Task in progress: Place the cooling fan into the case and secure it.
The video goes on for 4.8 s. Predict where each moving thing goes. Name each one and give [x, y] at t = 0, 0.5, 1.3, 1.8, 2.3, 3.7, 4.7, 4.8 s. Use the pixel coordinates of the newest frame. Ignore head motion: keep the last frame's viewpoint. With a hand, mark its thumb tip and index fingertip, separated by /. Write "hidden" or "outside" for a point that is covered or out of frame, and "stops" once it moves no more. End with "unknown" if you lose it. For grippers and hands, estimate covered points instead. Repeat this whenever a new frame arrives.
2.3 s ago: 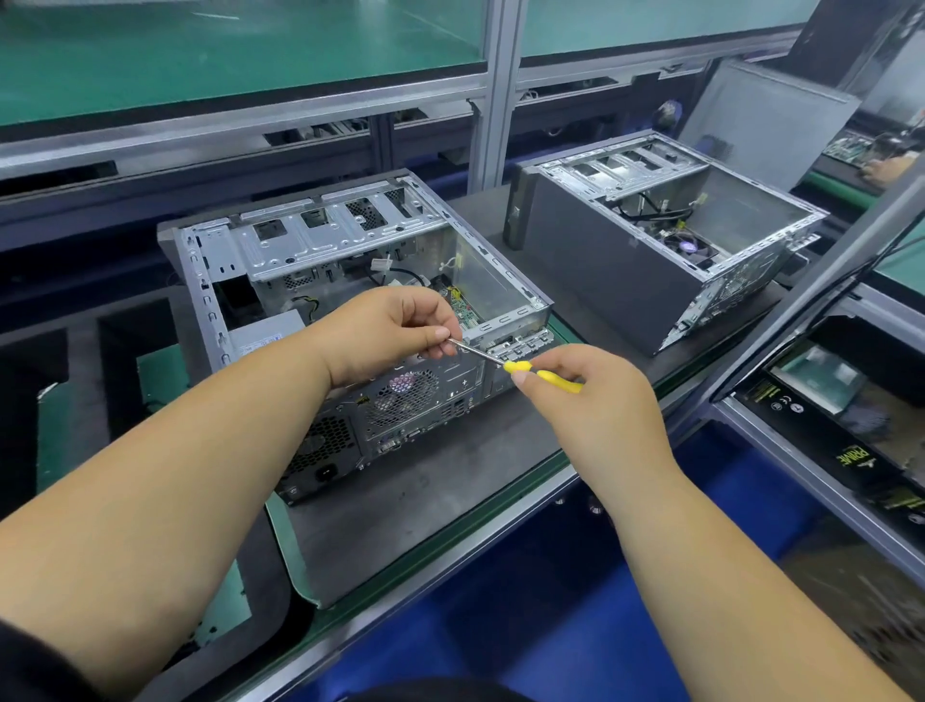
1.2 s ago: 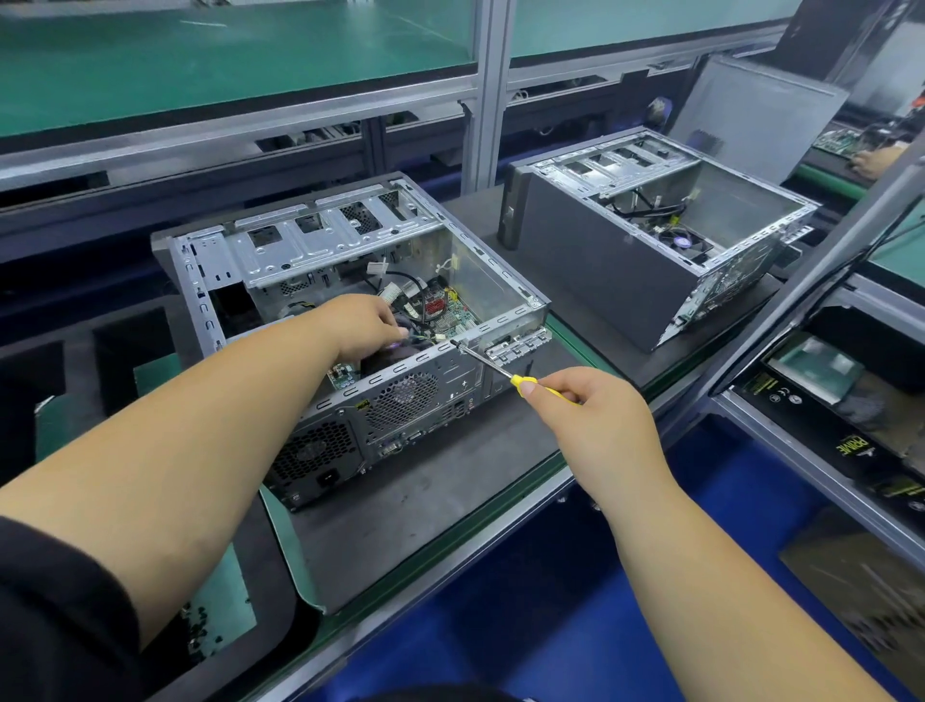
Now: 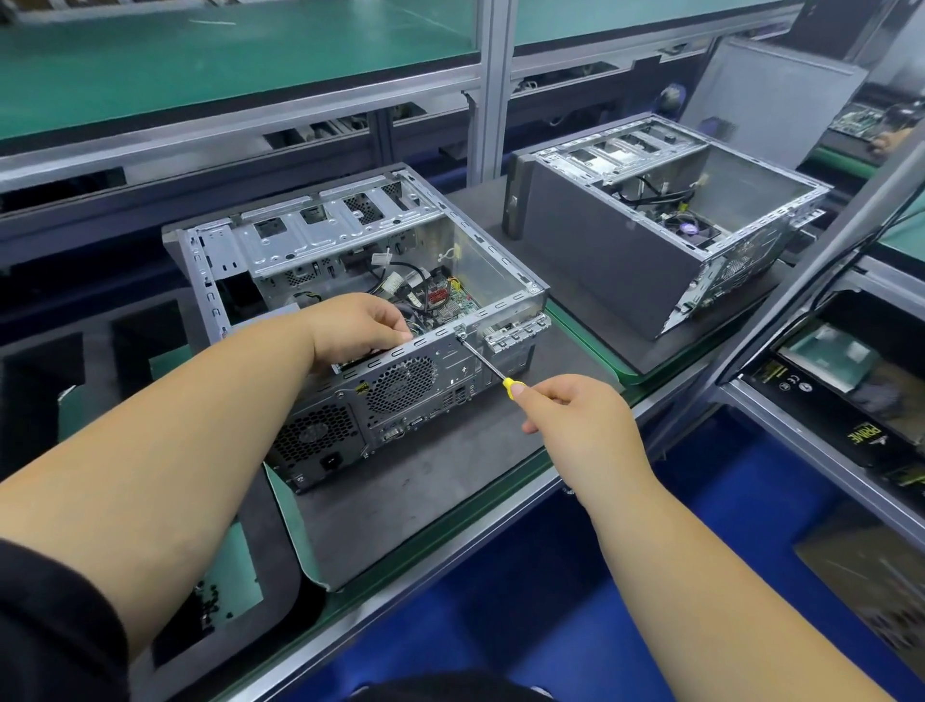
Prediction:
yellow and black screwdriver: [515, 388] [493, 398] [485, 398] [484, 402] [488, 405] [480, 412] stops
small black screw: [460, 337] [445, 352] [440, 352] [439, 353] [440, 354] [433, 351] hidden hidden
left hand: [411, 338]/[400, 349] [416, 333]/[410, 345] [417, 332]/[410, 346] [419, 331]/[410, 347] [417, 328]/[412, 345] [427, 352]/[417, 345] [414, 331]/[414, 341] [413, 332]/[413, 342]
right hand: [520, 376]/[522, 413] [499, 387]/[505, 426] [494, 387]/[499, 429] [491, 389]/[489, 439] [500, 387]/[475, 423] [462, 393]/[437, 355] stops

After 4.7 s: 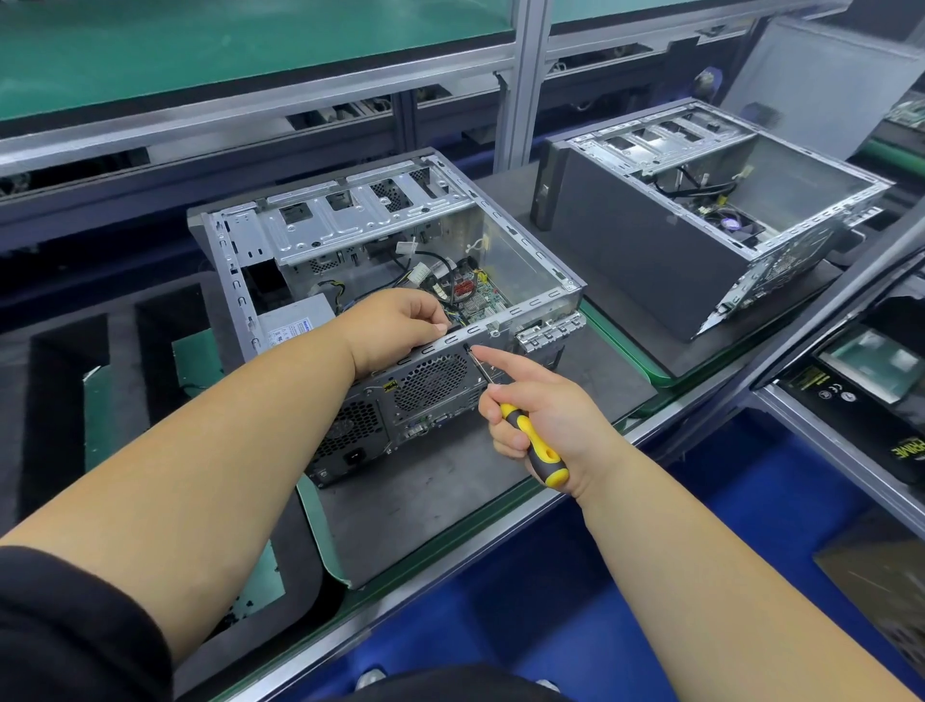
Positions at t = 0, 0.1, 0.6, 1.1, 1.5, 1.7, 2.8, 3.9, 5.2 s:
right hand: [490, 396]/[465, 354] [490, 396]/[468, 353] [491, 395]/[469, 352] [493, 396]/[468, 350] [485, 393]/[499, 413] [492, 392]/[502, 413] [491, 388]/[500, 408] [502, 388]/[503, 404] [514, 398]/[516, 400]

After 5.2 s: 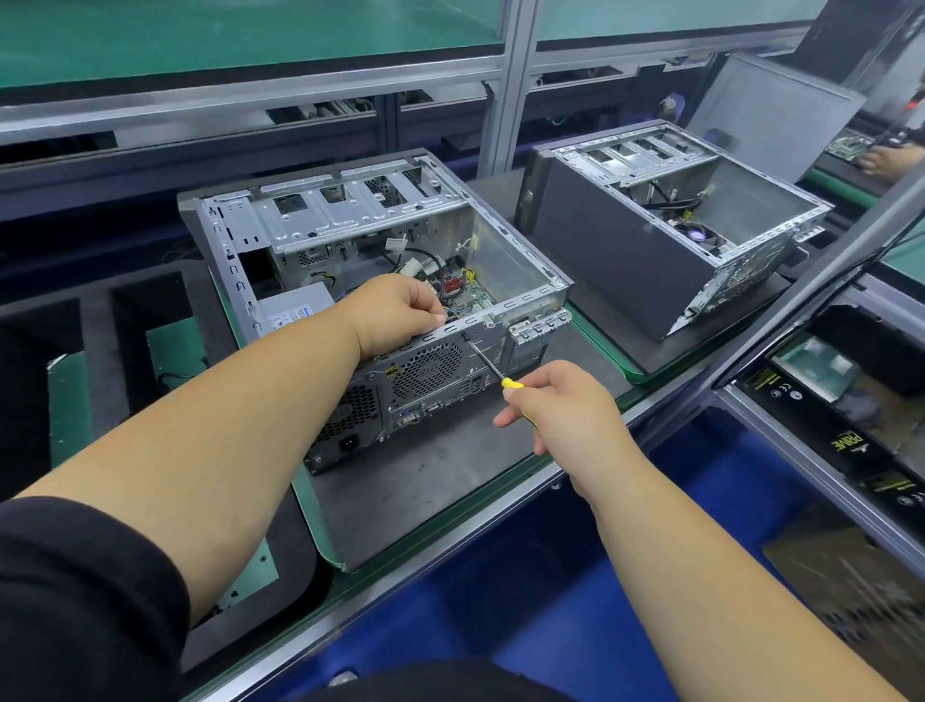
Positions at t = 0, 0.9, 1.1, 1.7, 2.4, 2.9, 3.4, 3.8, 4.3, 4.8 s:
right hand: [512, 383]/[513, 385] [503, 391]/[523, 408] [514, 378]/[518, 415] [514, 381]/[535, 417] [504, 388]/[518, 426] [502, 399]/[524, 419] [512, 379]/[496, 406] [504, 388]/[530, 418] [506, 376]/[495, 407] [502, 382]/[531, 421]

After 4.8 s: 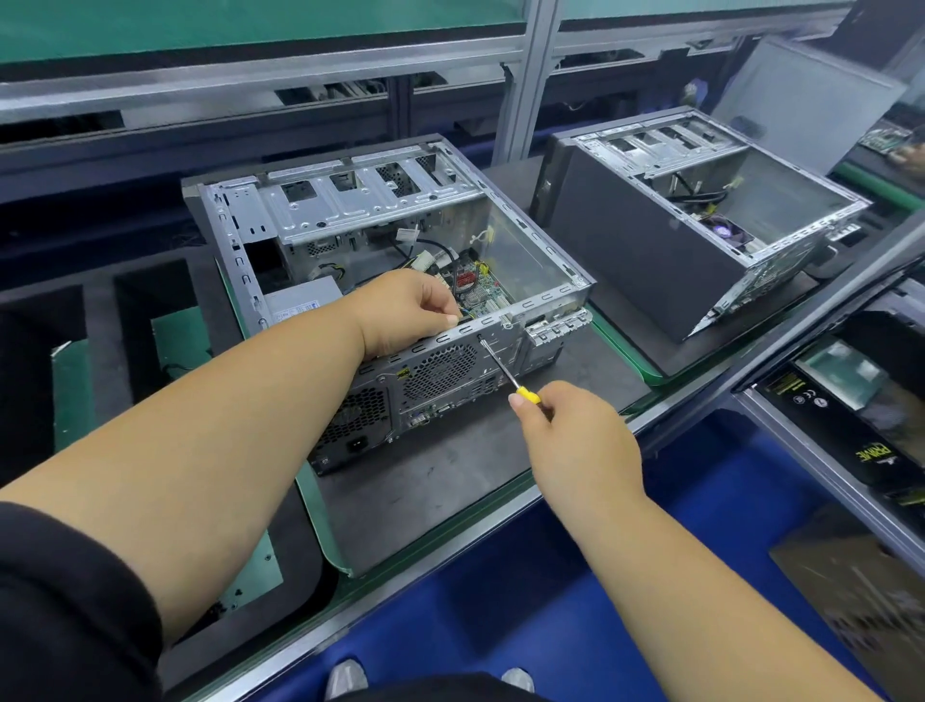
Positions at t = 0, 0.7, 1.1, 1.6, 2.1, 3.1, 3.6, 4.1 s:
yellow and black screwdriver: [526, 394] [544, 372] [377, 341] [81, 479] [1, 452] [64, 402] outside outside
small black screw: hidden hidden hidden hidden outside [24, 424] outside outside
left hand: [452, 322]/[455, 327] [451, 313]/[455, 325] [266, 286]/[287, 272] [12, 462]/[35, 429] outside outside outside/[0, 419] [13, 418]/[29, 406]
right hand: [519, 389]/[549, 431] [537, 362]/[544, 407] [398, 359]/[389, 375] [116, 474]/[109, 466] [6, 444]/[0, 440] [65, 401]/[57, 393] outside [7, 331]/outside

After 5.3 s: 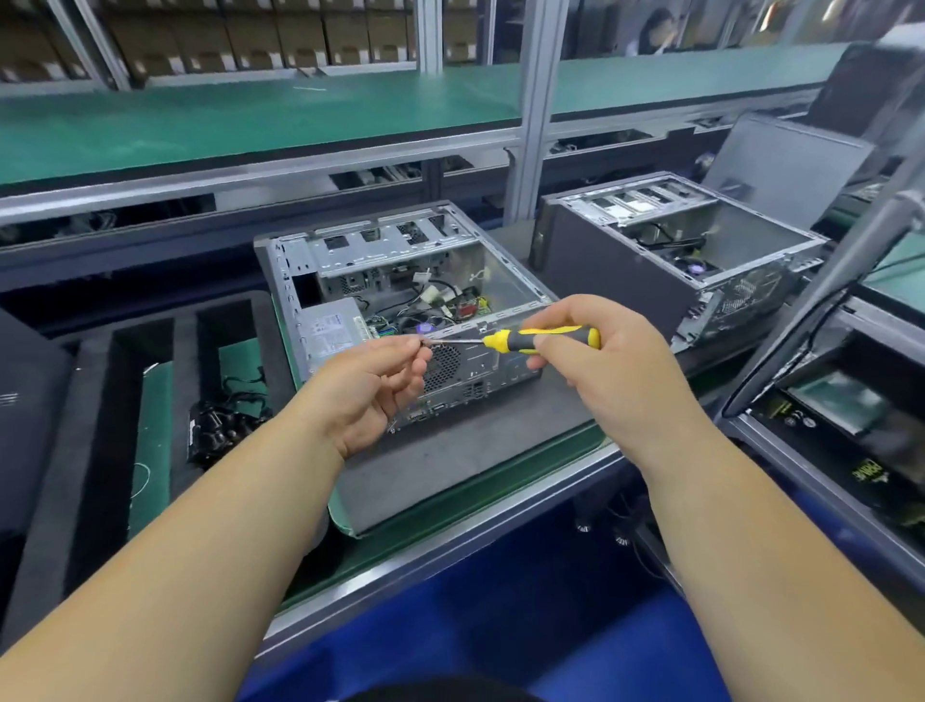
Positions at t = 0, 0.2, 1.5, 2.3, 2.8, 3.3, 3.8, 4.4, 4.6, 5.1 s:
yellow and black screwdriver: [510, 340] [498, 329] [444, 402] [438, 400] [435, 407] [431, 413] stops
small black screw: [423, 340] [414, 321] [397, 361] [392, 358] stops
left hand: [421, 343]/[428, 341] [408, 314]/[415, 320] [395, 330]/[386, 351] stops
right hand: [544, 339]/[524, 331] [529, 331]/[512, 321] [460, 405]/[453, 419] [453, 401]/[442, 417] [453, 398]/[427, 421] [445, 398]/[416, 432] [434, 401]/[420, 435] [435, 391]/[434, 434] [423, 392]/[422, 426] [435, 398]/[414, 427]

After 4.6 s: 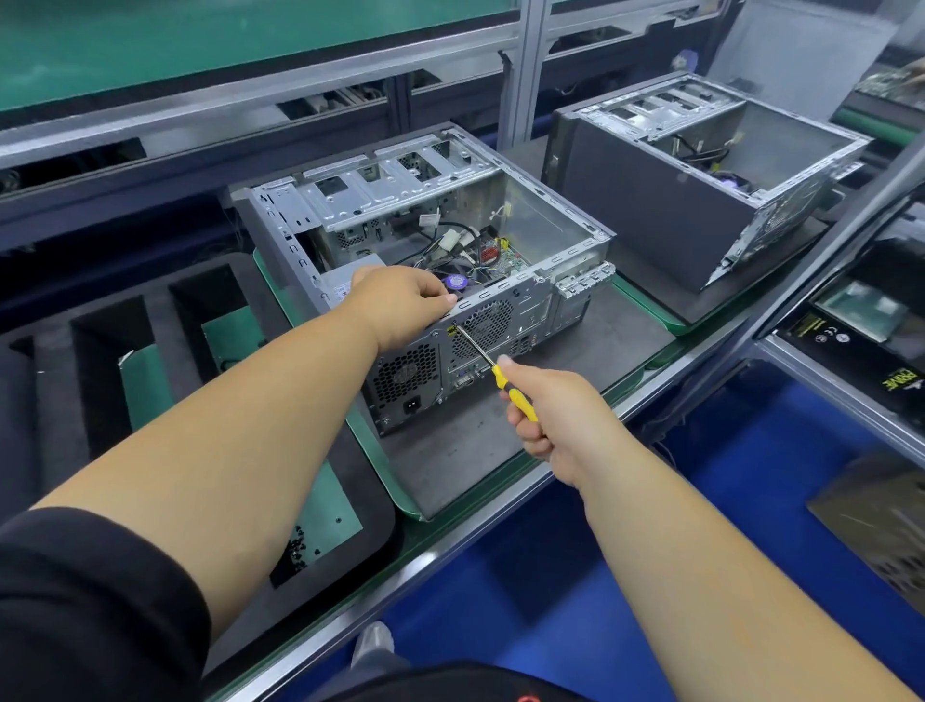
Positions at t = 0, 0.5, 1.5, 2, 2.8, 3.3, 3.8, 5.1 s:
right hand: [497, 361]/[502, 400] [507, 365]/[491, 402] [512, 374]/[531, 398] [501, 373]/[520, 395] [502, 373]/[529, 401] [500, 381]/[520, 405] [498, 369]/[497, 398] [489, 385]/[499, 403]

